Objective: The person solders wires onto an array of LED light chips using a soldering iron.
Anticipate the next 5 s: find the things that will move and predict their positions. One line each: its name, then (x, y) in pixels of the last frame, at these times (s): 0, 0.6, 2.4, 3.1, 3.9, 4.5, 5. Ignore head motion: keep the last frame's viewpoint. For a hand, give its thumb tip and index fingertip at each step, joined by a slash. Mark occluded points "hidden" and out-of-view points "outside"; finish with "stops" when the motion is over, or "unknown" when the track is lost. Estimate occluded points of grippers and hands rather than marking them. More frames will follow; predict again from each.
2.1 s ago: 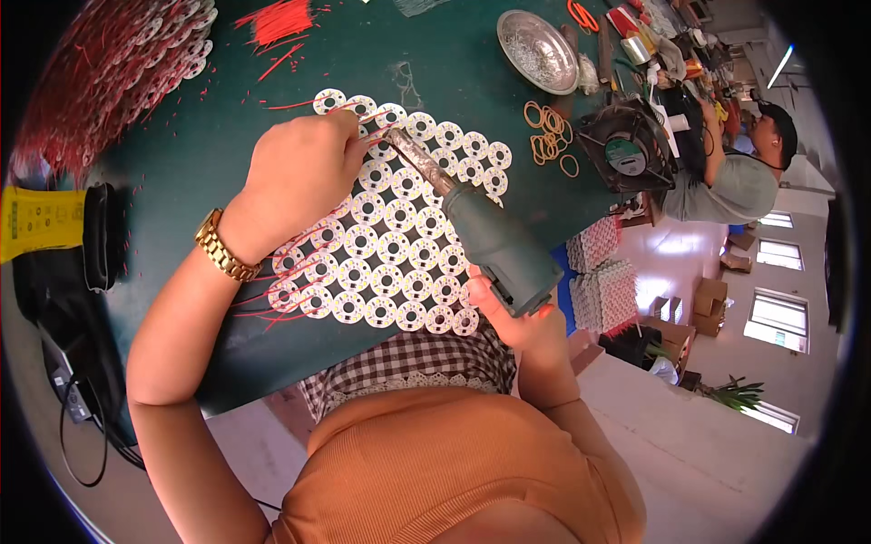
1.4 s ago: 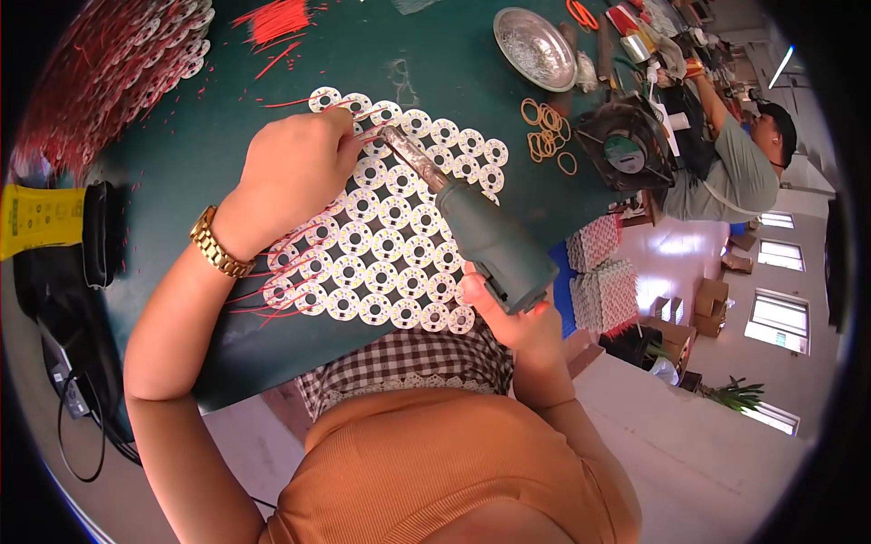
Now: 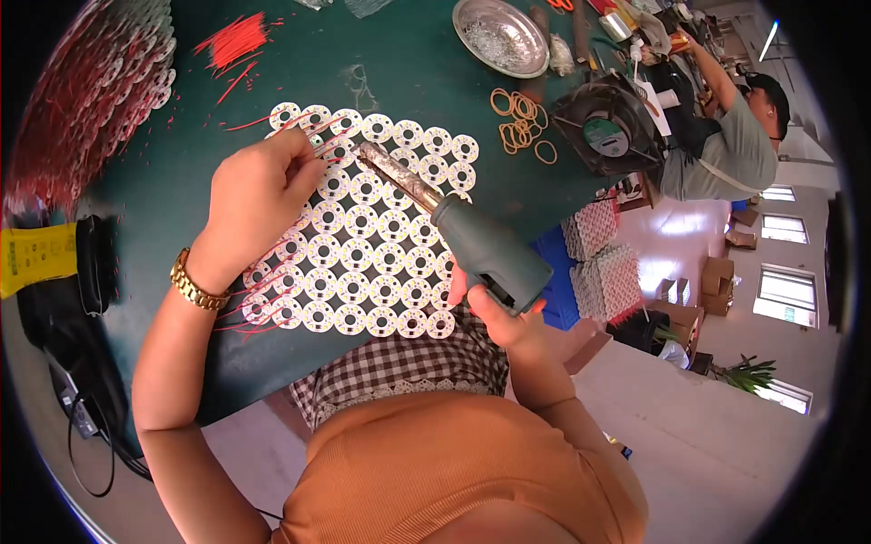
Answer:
green soldering gun: (463, 228) (455, 233) (448, 250) (448, 256) (466, 256) (451, 253) (464, 242)
thin red wires: (331, 151) (329, 160) (321, 180) stops
left hand: (314, 167)/(299, 168) (318, 166)/(303, 170) (305, 189)/(286, 190) (308, 185)/(292, 185) stops
right hand: (470, 292)/(454, 264) (447, 300)/(449, 267) (444, 314)/(446, 280) (442, 313)/(447, 287) (446, 316)/(450, 289) (443, 314)/(446, 285) (452, 309)/(458, 287)

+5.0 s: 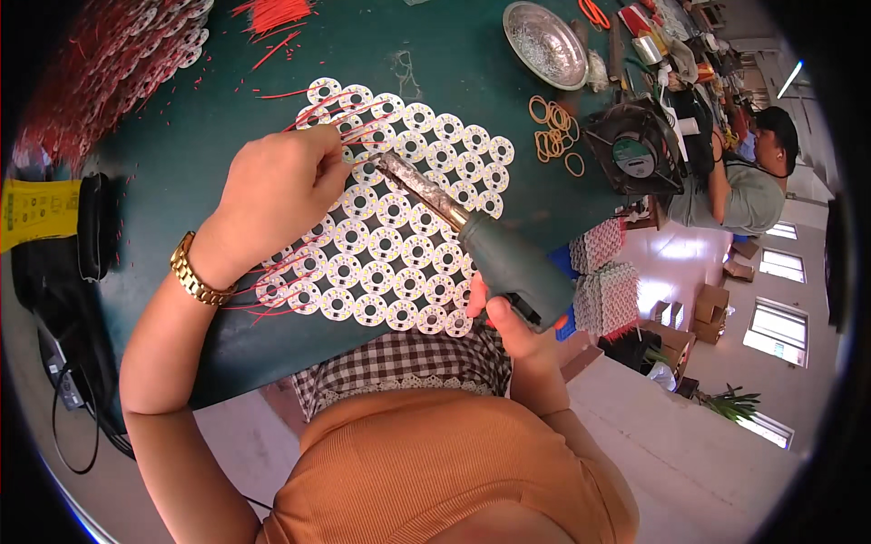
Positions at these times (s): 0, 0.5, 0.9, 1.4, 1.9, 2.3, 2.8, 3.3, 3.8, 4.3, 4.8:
green soldering gun: (487, 242) (476, 240) (479, 238) (486, 233) (475, 239) (484, 235) (487, 231) (505, 244) (546, 231) (568, 209) (563, 216)
white panel of round LED chips: (386, 218) (386, 218) (386, 218) (386, 218) (386, 218) (386, 218) (386, 218) (386, 218) (387, 208) (411, 187) (411, 187)
left hand: (339, 166)/(322, 164) (334, 166)/(318, 165) (336, 167)/(320, 165) (336, 169)/(319, 167) (333, 167)/(316, 165) (335, 167)/(316, 167) (334, 168)/(317, 167) (336, 167)/(318, 168) (397, 299)/(395, 179) (278, 59)/(267, 52) (275, 25)/(269, 14)
right hand: (468, 308)/(477, 287) (476, 304)/(469, 269) (464, 302)/(474, 282) (488, 298)/(475, 254) (458, 308)/(468, 285) (472, 304)/(478, 284) (477, 297)/(479, 278) (489, 302)/(481, 276) (547, 291)/(511, 249) (572, 265)/(537, 231) (566, 266)/(533, 233)

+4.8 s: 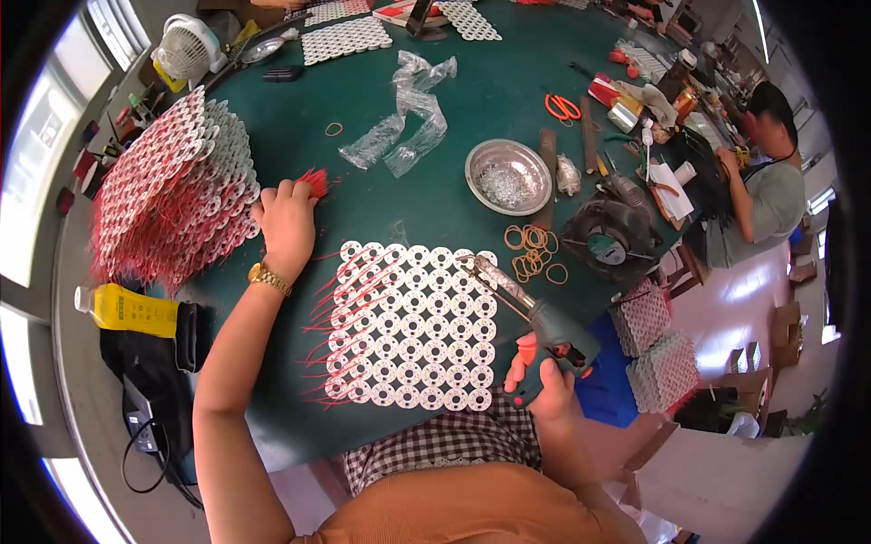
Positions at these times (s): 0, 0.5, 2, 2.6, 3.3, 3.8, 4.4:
green soldering gun: (544, 321) (547, 324) (502, 360) (477, 365) (479, 364) (479, 364) (497, 365)
small bunch of red wires: hidden (303, 186) (391, 301) stops
left hand: (312, 200)/(306, 193) (306, 200)/(305, 189) (388, 300)/(375, 304) stops
right hand: (548, 362)/(524, 340) (550, 362)/(522, 340) (494, 409)/(487, 400) (464, 419)/(469, 396) (472, 410)/(473, 397) (469, 412)/(472, 399) (477, 421)/(478, 394)

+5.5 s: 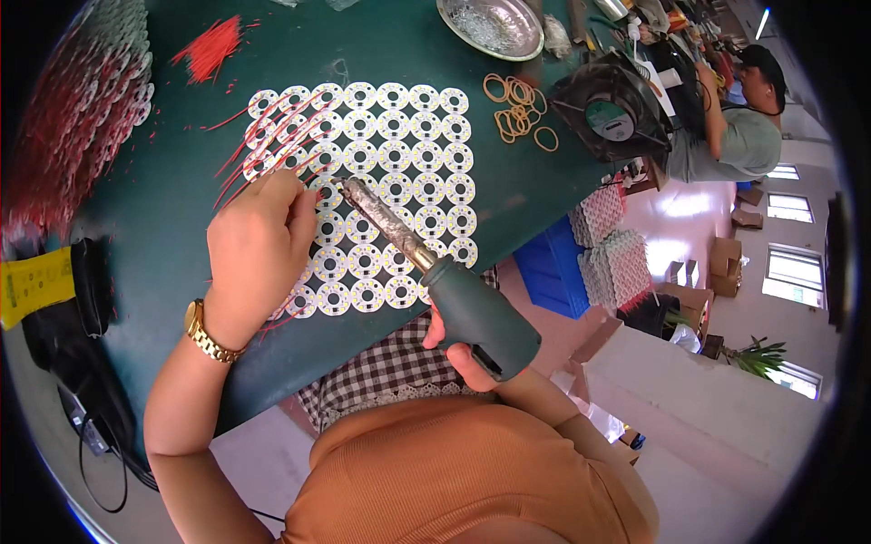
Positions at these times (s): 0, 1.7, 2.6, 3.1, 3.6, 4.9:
green soldering gun: (450, 287) (464, 298) (444, 296) (465, 297) (463, 302) (459, 311)
small bunch of red wires: (318, 193) (309, 194) (325, 201) (326, 201) (277, 204) (309, 221)
left hand: (304, 192)/(294, 201) (298, 199)/(279, 209) (313, 201)/(300, 210) (318, 200)/(304, 210) (264, 214)/(248, 229) (305, 227)/(290, 239)
right hand: (443, 342)/(427, 314) (443, 329)/(435, 317) (435, 352)/(433, 326) (451, 334)/(443, 329) (442, 349)/(452, 340) (437, 357)/(438, 344)

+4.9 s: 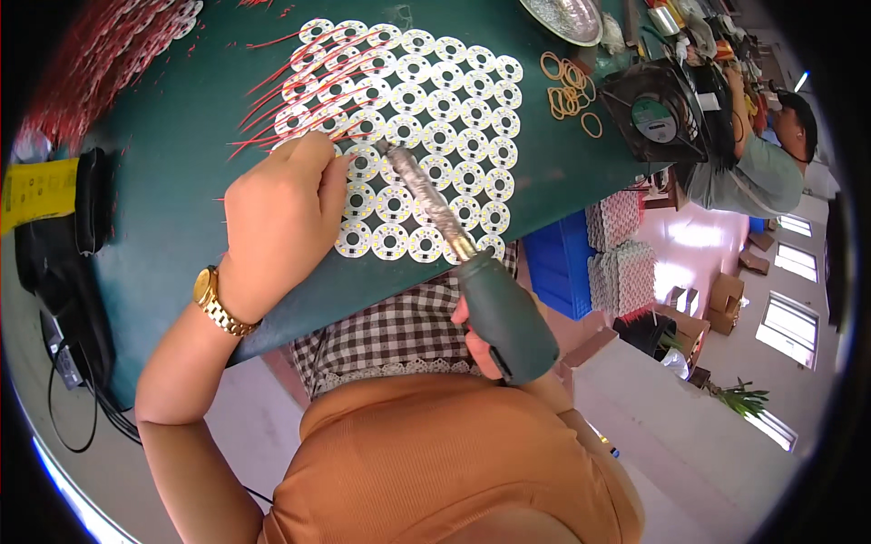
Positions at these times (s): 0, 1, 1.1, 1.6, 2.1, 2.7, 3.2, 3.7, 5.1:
green soldering gun: (480, 279) (470, 296) (470, 297) (477, 283) (462, 305) (458, 304) (494, 304) (492, 294) (495, 272)
small bunch of red wires: (346, 155) (358, 170) (358, 171) (306, 164) (346, 185) (353, 188) hidden hidden hidden
small bunch of red wires: hidden hidden hidden hidden hidden hidden hidden outside (336, 233)
left hand: (340, 160)/(322, 170) (349, 176)/(331, 186) (349, 176)/(331, 186) (305, 182)/(290, 183) (328, 203)/(322, 203) (335, 198)/(324, 203) (316, 183)/(295, 191) outside (310, 250)/(310, 251)
right hand: (450, 325)/(453, 310) (468, 344)/(472, 310) (470, 342)/(470, 311) (456, 320)/(450, 283) (450, 344)/(440, 311) (454, 328)/(439, 305) (482, 329)/(477, 308) (485, 324)/(483, 312) (493, 332)/(473, 281)

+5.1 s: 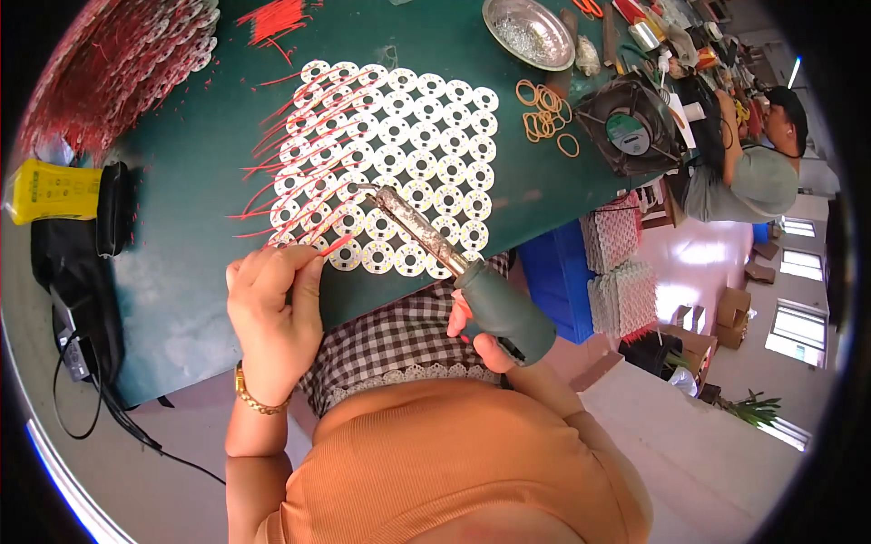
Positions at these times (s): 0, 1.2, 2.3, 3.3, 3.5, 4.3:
green soldering gun: (480, 286) (480, 319) (485, 333) (467, 344) (475, 344) hidden
small bunch of red wires: (333, 246) (335, 229) (332, 257) (334, 254) (335, 254) (343, 275)
left hand: (311, 260)/(310, 261) (317, 248)/(321, 246) (312, 266)/(310, 273) (317, 267)/(314, 271) (318, 266)/(314, 271) (321, 280)/(318, 288)
right hand: (480, 342)/(460, 294) (469, 358)/(467, 353) (466, 374)/(469, 362) (459, 366)/(462, 343) (456, 357)/(463, 353) unknown

